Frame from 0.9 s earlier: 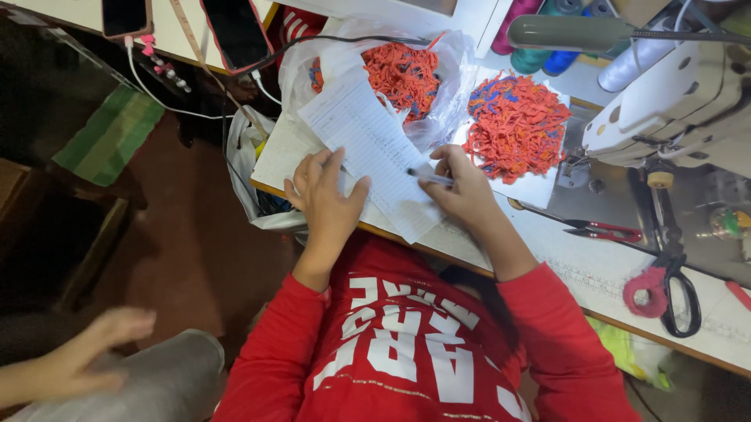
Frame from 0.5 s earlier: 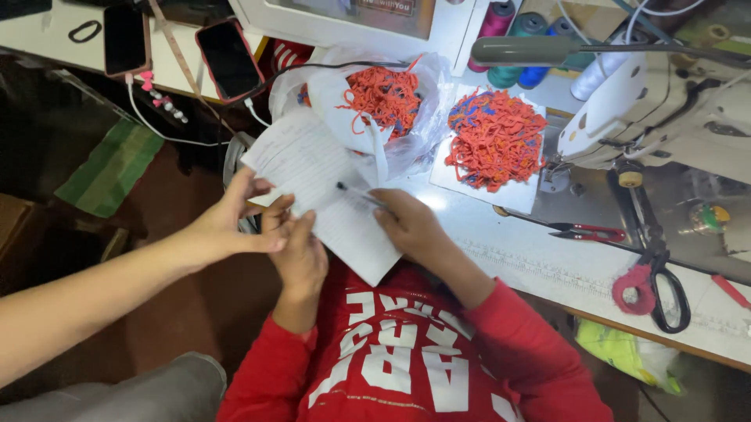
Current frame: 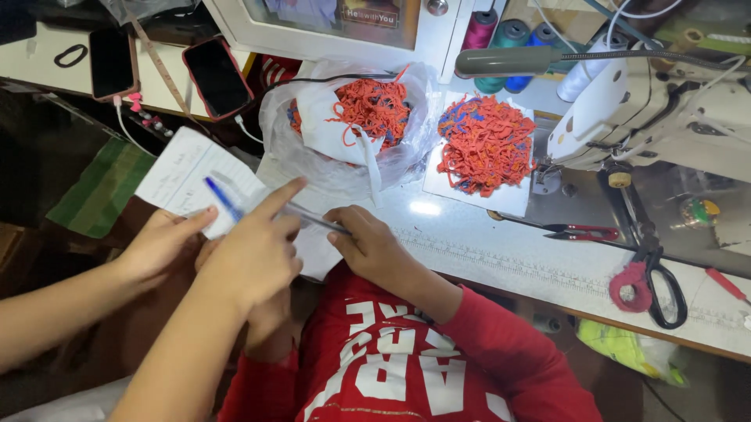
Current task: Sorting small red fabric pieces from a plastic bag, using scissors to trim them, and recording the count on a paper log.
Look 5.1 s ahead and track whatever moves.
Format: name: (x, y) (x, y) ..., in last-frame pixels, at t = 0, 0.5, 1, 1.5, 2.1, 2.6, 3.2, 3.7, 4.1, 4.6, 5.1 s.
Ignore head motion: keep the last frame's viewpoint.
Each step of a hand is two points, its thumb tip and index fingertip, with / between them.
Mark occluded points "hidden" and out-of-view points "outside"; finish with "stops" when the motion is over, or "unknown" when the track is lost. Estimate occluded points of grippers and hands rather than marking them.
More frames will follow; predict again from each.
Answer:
pile of red fabric scraps on a white cloth square: (485, 147) (485, 147) (485, 147) (485, 147) (488, 204) (485, 212) (475, 224) stops
small white fabric strip: hidden hidden hidden hidden hidden (508, 148) (507, 166) (524, 156) (486, 193) stops
left hand: (305, 268)/(306, 269) (264, 215)/(277, 207) (374, 179)/(368, 151) (358, 111)/(358, 96) (461, 143)/(474, 122) (471, 169)/(473, 157) (469, 157)/(468, 154) (464, 159)/(460, 159) (462, 153)/(461, 155) (472, 175)/(472, 161) (463, 157)/(468, 151)
right hand: (329, 229)/(324, 216) (326, 247)/(318, 228) (461, 226)/(467, 213) (470, 221)/(477, 216) (484, 270)/(486, 274) (496, 180)/(496, 168) (508, 177)/(511, 166) (526, 167)/(529, 166) (510, 195)/(503, 188) (512, 188)/(515, 186) (514, 184)/(508, 178)

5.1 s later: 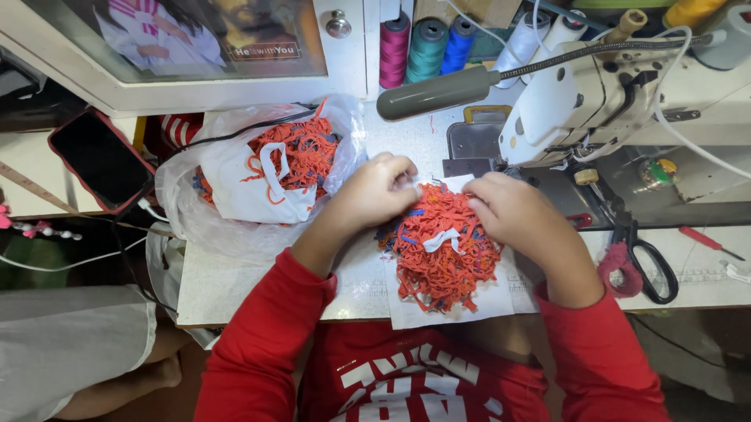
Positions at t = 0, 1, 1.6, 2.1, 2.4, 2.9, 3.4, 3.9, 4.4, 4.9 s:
pile of red fabric scraps on a white cloth square: (444, 250) (440, 245) (441, 240) (443, 239) (440, 241) (440, 250) (437, 239) (434, 234) stops
left hand: (411, 188)/(414, 178) (394, 185)/(398, 181) (403, 204)/(406, 190) (395, 197)/(397, 180) (396, 182)/(403, 170) (462, 237)/(466, 205) (445, 204)/(451, 178) (457, 248)/(448, 189) (460, 253)/(457, 194) (432, 242)/(438, 210)
right hand: (473, 202)/(464, 194) (448, 203)/(444, 195) (420, 257)/(416, 255) (396, 285)/(389, 269) (434, 277)/(424, 256) (468, 271)/(463, 245) (499, 229)/(495, 208) (483, 226)/(475, 199) (488, 253)/(483, 234) (466, 236)/(457, 223)

